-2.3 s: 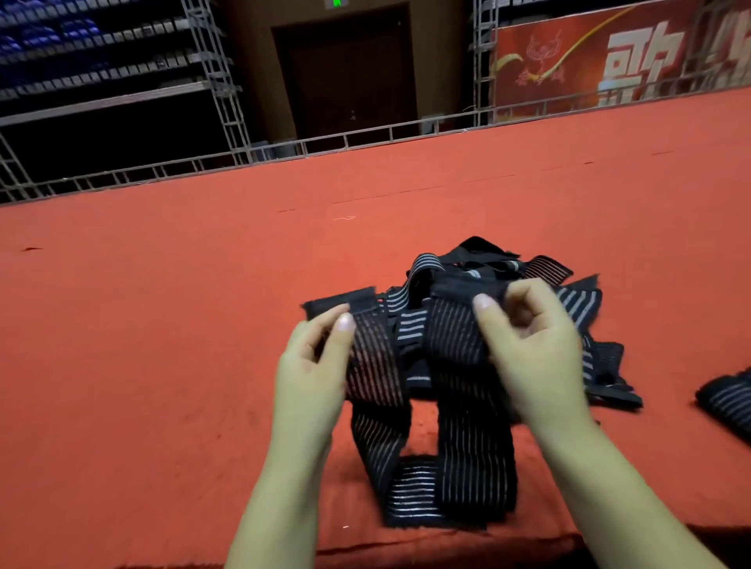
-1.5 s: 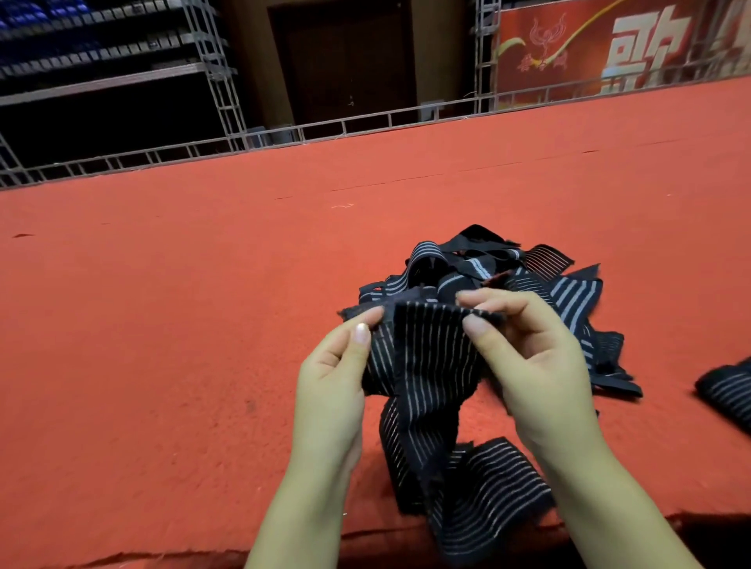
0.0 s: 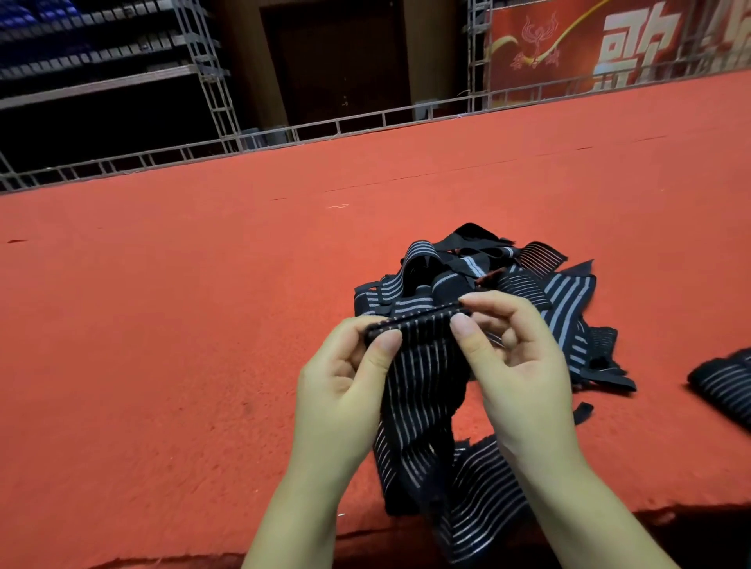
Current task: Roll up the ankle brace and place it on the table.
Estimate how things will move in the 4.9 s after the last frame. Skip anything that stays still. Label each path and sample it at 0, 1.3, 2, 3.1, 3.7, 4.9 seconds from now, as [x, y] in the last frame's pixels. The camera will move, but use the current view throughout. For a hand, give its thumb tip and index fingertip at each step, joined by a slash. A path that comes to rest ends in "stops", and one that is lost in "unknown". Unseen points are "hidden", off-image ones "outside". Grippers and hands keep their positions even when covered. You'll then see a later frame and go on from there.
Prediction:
black pinstriped ankle brace: [425, 422] [413, 260] [397, 425] [401, 423] [407, 426] [422, 423]
left hand: [393, 334]/[404, 331] [434, 298]/[403, 286] [386, 315]/[382, 305] [372, 320]/[388, 305] [404, 347]/[386, 318] [385, 349]/[389, 308]
right hand: [453, 317]/[458, 296] [443, 73]/[441, 77] [407, 313]/[406, 307] [429, 326]/[414, 313] [419, 354]/[408, 340] [415, 347]/[412, 339]

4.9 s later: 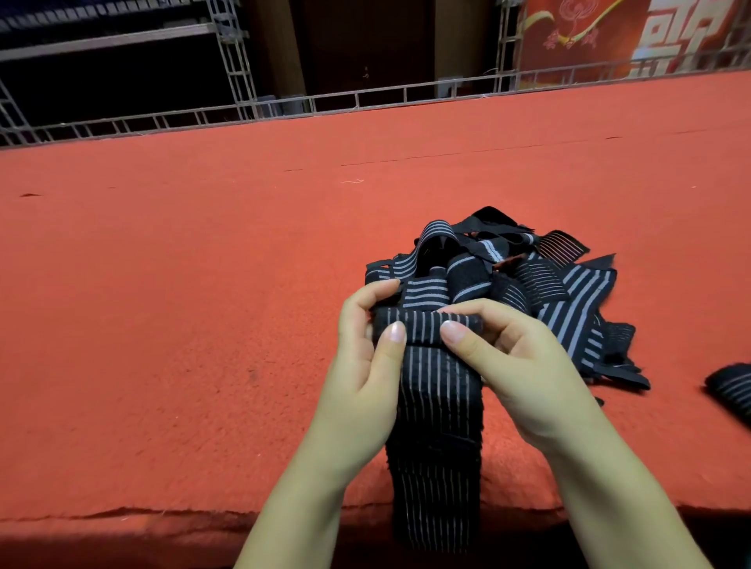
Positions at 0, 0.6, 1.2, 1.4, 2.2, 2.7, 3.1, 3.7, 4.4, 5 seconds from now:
black pinstriped ankle brace: [435, 405] [435, 409] [438, 407] [440, 408] [435, 402] [441, 397] [438, 383] [430, 392] [436, 384] [439, 375]
left hand: [402, 326]/[410, 284] [403, 311]/[413, 286] [407, 346]/[419, 300] [414, 347]/[414, 300] [405, 313]/[420, 306] [400, 326]/[413, 305] [408, 313]/[416, 283] [389, 328]/[415, 309] [416, 341]/[413, 286] [408, 329]/[423, 311]
right hand: [433, 327]/[430, 318] [436, 333]/[430, 308] [435, 328]/[425, 328] [437, 336]/[434, 322] [429, 356]/[435, 332] [441, 340]/[428, 340] [453, 340]/[449, 310] [436, 362]/[439, 319] [456, 344]/[459, 310] [446, 362]/[443, 308]

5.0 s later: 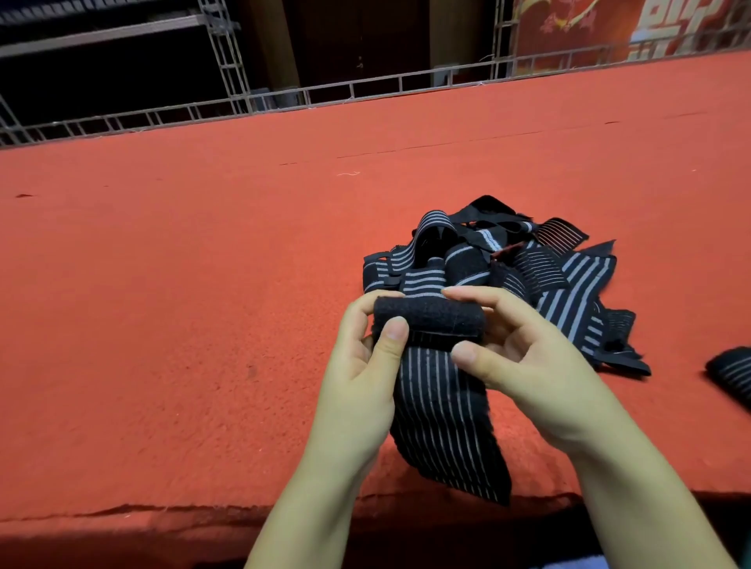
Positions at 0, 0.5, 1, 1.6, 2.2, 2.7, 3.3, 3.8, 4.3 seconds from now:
black pinstriped ankle brace: [437, 366] [438, 370] [434, 369] [441, 360] [434, 364] [441, 352] [453, 343] [477, 330] [464, 338]
left hand: [405, 320]/[419, 301] [432, 332]/[417, 280] [412, 308]/[415, 304] [418, 332]/[423, 304] [402, 319]/[416, 291] [413, 323]/[390, 265] [436, 332]/[434, 284] [463, 370]/[455, 302] [444, 352]/[442, 291]
right hand: [443, 353]/[440, 298] [446, 328]/[431, 304] [442, 348]/[423, 300] [469, 329]/[450, 312] [437, 346]/[432, 295] [463, 332]/[453, 290] [467, 326]/[455, 291] [528, 297]/[480, 278] [472, 338]/[477, 299]

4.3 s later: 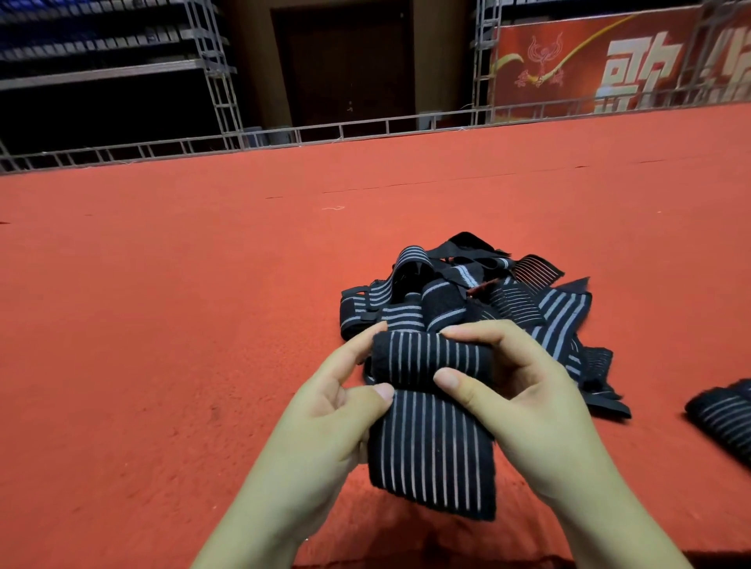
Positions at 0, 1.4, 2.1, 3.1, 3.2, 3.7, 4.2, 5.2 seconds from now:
black pinstriped ankle brace: [429, 381] [404, 381] [541, 407] [677, 427] [700, 441] stops
black pinstriped ankle brace: [516, 303] [516, 303] [516, 303] [516, 303] [516, 303] [516, 303] [473, 368] [547, 399]
black wrap with wide gray stripes: [444, 303] [444, 303] [444, 303] [444, 303] [444, 303] [444, 303] [444, 303] [491, 297]
left hand: [408, 397]/[407, 330] [378, 368]/[393, 333] [503, 412]/[517, 370] [554, 404]/[559, 385] [522, 396]/[529, 378] [414, 364]/[414, 349] [467, 336]/[475, 325] [489, 319]/[496, 311]
right hand: [437, 383]/[441, 341] [417, 398]/[413, 371] [556, 439]/[563, 395] [636, 425]/[666, 396] [568, 406]/[589, 377] [482, 343]/[480, 323] [483, 360]/[479, 346] [565, 366]/[563, 365]

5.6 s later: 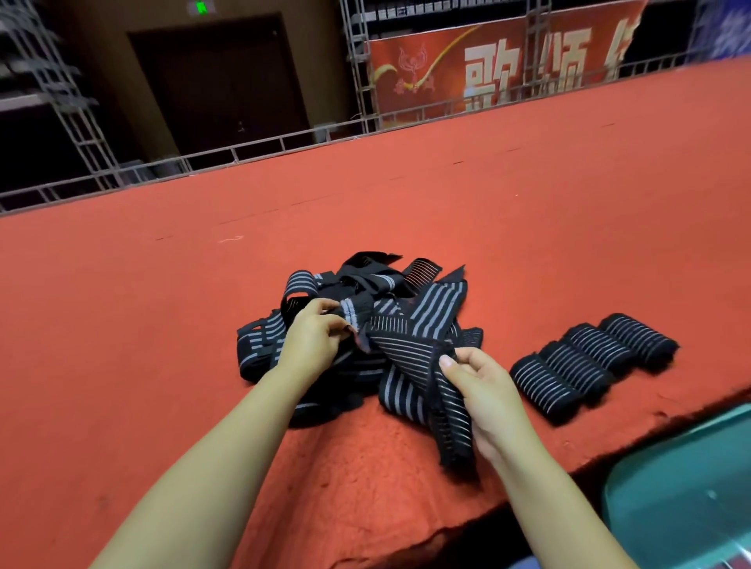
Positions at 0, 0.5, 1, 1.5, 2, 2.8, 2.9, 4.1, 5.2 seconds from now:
black pinstriped ankle brace: [434, 375] [450, 386] [401, 379] [328, 388] [275, 439] [272, 355] [278, 356] [350, 377] [380, 445]
black pinstriped ankle brace with velcro patch: [420, 275] [420, 275] [420, 275] [420, 275] [420, 275] [420, 275] [420, 275] [423, 274] [259, 331]
black wrap with wide gray stripes: [352, 314] [344, 313] [322, 317] stops
left hand: [343, 333]/[344, 329] [331, 341]/[346, 331] [334, 378]/[336, 352] [276, 433]/[269, 429] [201, 408]/[217, 377] [170, 270]/[164, 255] [184, 260]/[181, 246] [344, 282]/[332, 269] [220, 312]/[242, 316]
right hand: [440, 359]/[434, 359] [460, 343]/[453, 347] [379, 317]/[348, 324] [328, 338]/[311, 339] [259, 399]/[243, 385] [265, 424]/[300, 399] [258, 451]/[306, 409] [431, 269]/[438, 269] [261, 339]/[251, 342]

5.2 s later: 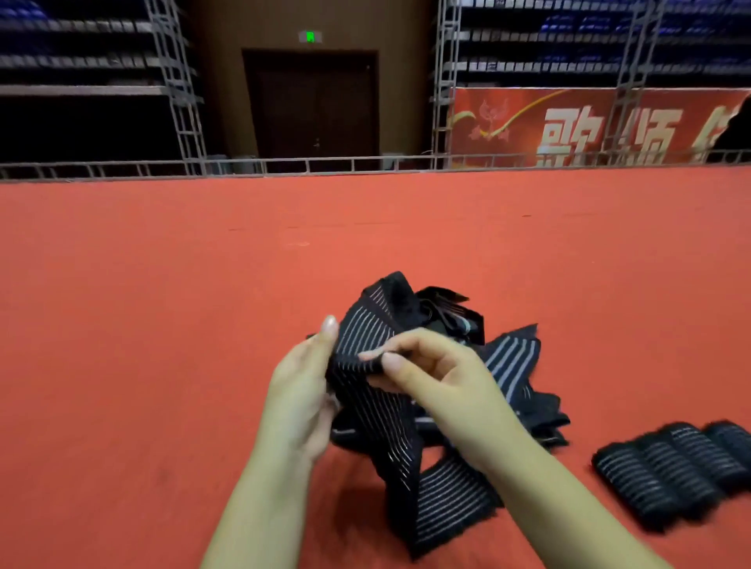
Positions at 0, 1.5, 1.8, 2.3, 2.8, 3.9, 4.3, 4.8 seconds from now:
black pinstriped ankle brace: [446, 499] [374, 543] [370, 549] [444, 514] [434, 525] [432, 527] [436, 540] [437, 540]
black pinstriped ankle brace with velcro patch: [370, 352] [374, 456] [367, 464] [365, 498] [312, 493] [357, 548] [356, 566] [361, 567]
black wrap with wide gray stripes: [424, 356] [424, 356] [424, 356] [402, 358] [413, 358] [430, 355] stops
left hand: [336, 324]/[353, 332] [367, 347]/[377, 371] [374, 372]/[371, 372] [367, 399]/[366, 399] [304, 385]/[302, 396] [310, 405]/[310, 366] [336, 414]/[351, 383] [325, 450]/[364, 392]
right hand: [383, 363]/[373, 364] [376, 490]/[376, 481] [373, 501]/[373, 485] [411, 332]/[417, 342] [452, 303]/[453, 309] [372, 422]/[385, 408] [375, 418]/[399, 406] [370, 410]/[395, 402]

